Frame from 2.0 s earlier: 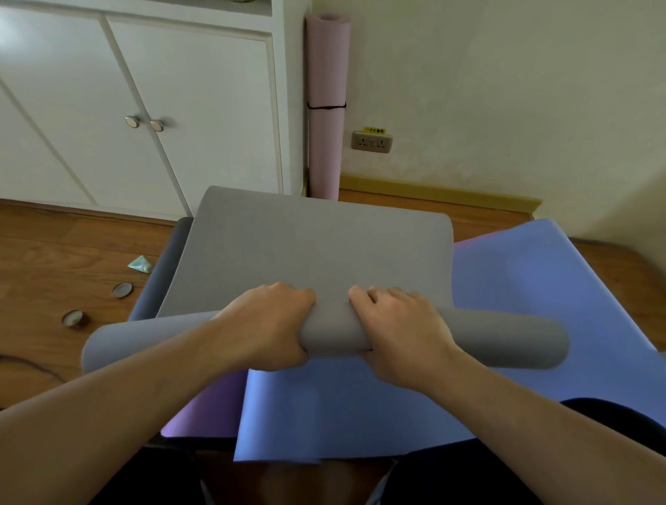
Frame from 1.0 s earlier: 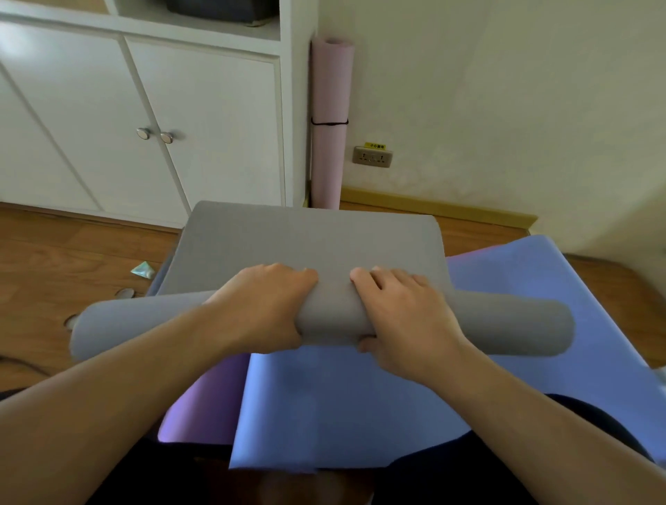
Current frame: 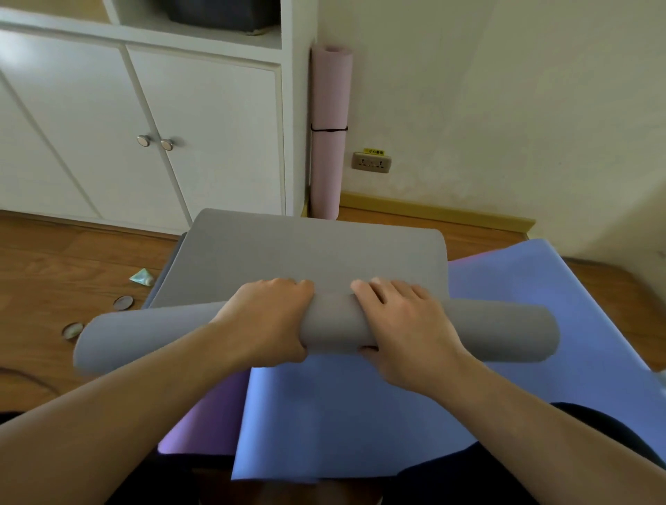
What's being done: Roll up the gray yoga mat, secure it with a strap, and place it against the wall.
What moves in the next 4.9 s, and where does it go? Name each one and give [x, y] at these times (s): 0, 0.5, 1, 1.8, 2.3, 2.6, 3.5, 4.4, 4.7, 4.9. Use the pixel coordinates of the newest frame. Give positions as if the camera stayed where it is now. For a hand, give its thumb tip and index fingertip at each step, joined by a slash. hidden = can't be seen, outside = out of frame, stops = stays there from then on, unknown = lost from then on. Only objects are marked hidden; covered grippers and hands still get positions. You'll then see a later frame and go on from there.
gray yoga mat: [325, 296] [324, 298] [325, 297] [331, 305] [332, 309] [320, 313] [328, 318] [321, 317] [327, 322] [329, 329]
left hand: [303, 341]/[302, 307] [302, 343]/[301, 308] [300, 342]/[300, 302] [305, 358]/[305, 315] [306, 366]/[308, 321] [304, 359]/[300, 319] [309, 372]/[306, 322] [309, 349]/[301, 305] [310, 369]/[308, 319] [309, 353]/[313, 310]
right hand: [367, 352]/[362, 295] [366, 355]/[360, 297] [368, 353]/[360, 296] [367, 348]/[366, 311] [365, 352]/[361, 317] [354, 365]/[347, 297] [360, 358]/[357, 322] [353, 374]/[347, 303] [360, 367]/[355, 325] [348, 363]/[349, 324]

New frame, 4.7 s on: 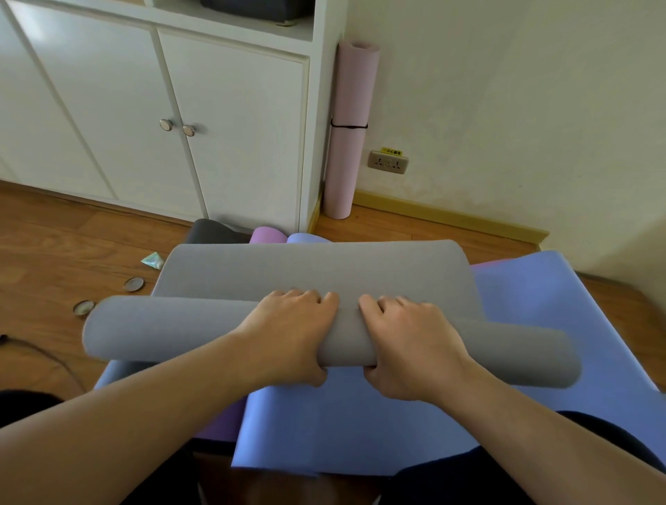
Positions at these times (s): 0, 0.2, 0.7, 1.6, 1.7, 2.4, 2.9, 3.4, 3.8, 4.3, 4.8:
gray yoga mat: [343, 318] [345, 324] [345, 323] [342, 325] [333, 325] [310, 325] [327, 334] [321, 326] [332, 320] [330, 322] [327, 322]
left hand: [324, 363]/[326, 313] [323, 347]/[330, 305] [327, 368]/[327, 313] [322, 350]/[328, 305] [321, 348]/[319, 303] [314, 348]/[319, 303] [341, 360]/[343, 309] [337, 357]/[337, 297] [344, 354]/[342, 305] [354, 352]/[342, 294] [354, 356]/[339, 299]
right hand: [374, 365]/[372, 323] [362, 360]/[366, 321] [371, 366]/[371, 323] [362, 364]/[361, 310] [362, 364]/[358, 291] [375, 357]/[367, 290] [374, 354]/[370, 309] [389, 344]/[383, 305] [427, 245]/[420, 243] [445, 229]/[412, 267] [407, 240]/[391, 280]

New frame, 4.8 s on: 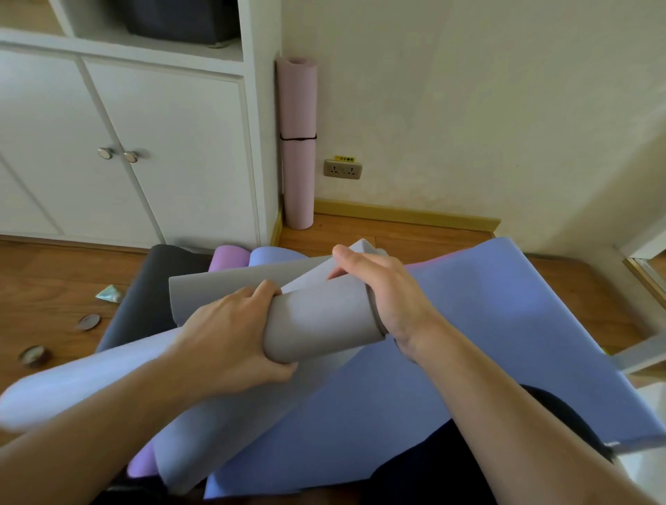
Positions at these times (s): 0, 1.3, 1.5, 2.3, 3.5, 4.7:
gray yoga mat: [271, 335] [236, 351] [232, 347] [230, 360] [234, 369] [220, 357]
left hand: [302, 364]/[284, 310] [323, 357]/[296, 300] [332, 362]/[304, 303] [329, 352]/[297, 299] [319, 354]/[306, 294] [307, 349]/[282, 289]
right hand: [336, 246]/[329, 285] [329, 238]/[309, 286] [347, 239]/[319, 291] [286, 287]/[306, 288] [294, 273]/[305, 271] [292, 263]/[300, 266]

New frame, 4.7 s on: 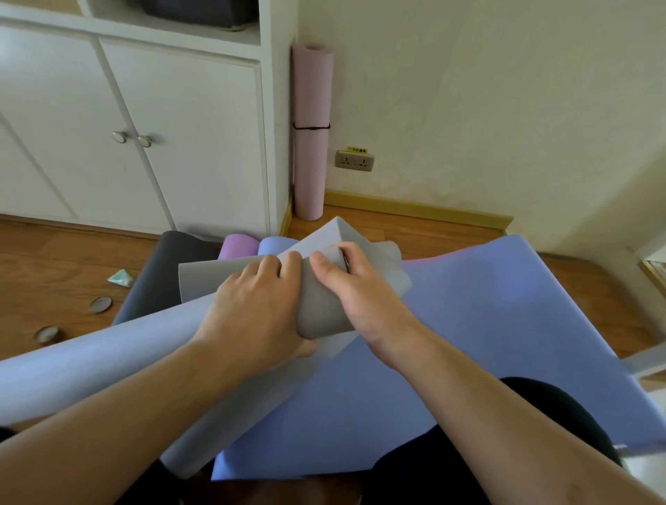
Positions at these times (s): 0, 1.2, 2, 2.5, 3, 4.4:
gray yoga mat: [234, 342] [243, 300] [241, 328] [268, 329] [283, 340] [306, 336]
left hand: [319, 338]/[296, 277] [281, 319]/[265, 229] [312, 325]/[296, 279] [274, 347]/[259, 293] [283, 373]/[272, 312] [279, 355]/[282, 296]
right hand: [309, 251]/[316, 254] [385, 234]/[392, 216] [318, 351]/[313, 268] [341, 327]/[338, 281] [336, 342]/[331, 306] [331, 346]/[329, 299]

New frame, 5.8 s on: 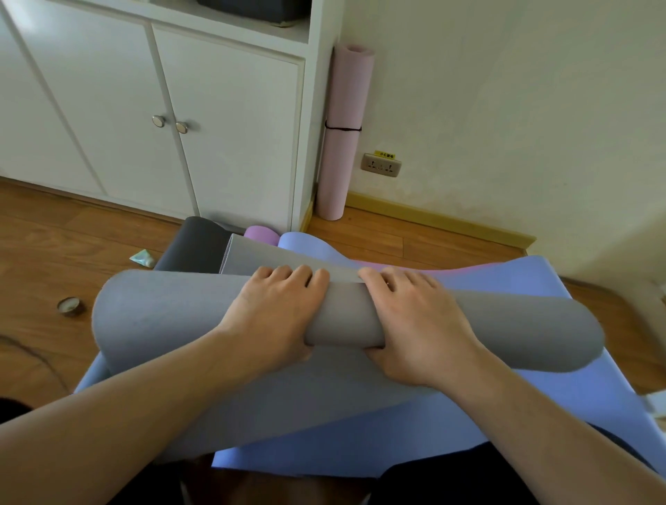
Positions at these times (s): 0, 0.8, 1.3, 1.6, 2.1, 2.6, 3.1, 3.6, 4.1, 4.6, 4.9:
gray yoga mat: [339, 338] [325, 343] [317, 349] [322, 346] [324, 347] [326, 342] [327, 343] [325, 340] stops
left hand: [303, 348]/[311, 296] [309, 356]/[316, 292] [308, 368]/[311, 309] [309, 363]/[313, 306] [312, 369]/[317, 305] [299, 371]/[312, 302] [308, 374]/[317, 294] [306, 373]/[312, 298] [314, 368]/[315, 301] [313, 370]/[314, 306] [305, 367]/[311, 302]
right hand: [367, 350]/[364, 280] [349, 355]/[354, 295] [341, 367]/[342, 302] [338, 362]/[343, 292] [335, 364]/[349, 306] [340, 362]/[350, 300] [349, 362]/[349, 307] [352, 364]/[351, 307] [354, 358]/[357, 307] [351, 370]/[349, 312] [346, 376]/[349, 292]

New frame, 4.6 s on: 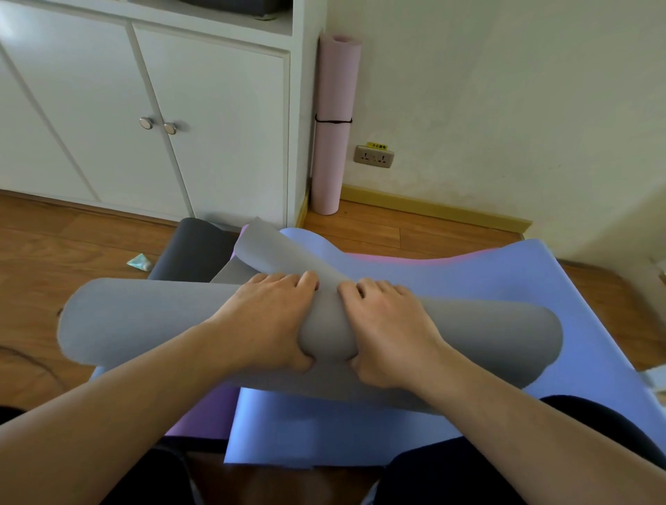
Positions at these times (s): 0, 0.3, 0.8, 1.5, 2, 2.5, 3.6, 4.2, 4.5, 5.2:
right hand: [352, 361]/[347, 303] [347, 367]/[345, 284] [339, 367]/[343, 291] [340, 374]/[341, 282] [334, 366]/[338, 276] [334, 362]/[334, 274] [339, 360]/[330, 277] [335, 365]/[328, 272] [334, 362]/[330, 296] [327, 370]/[328, 294]

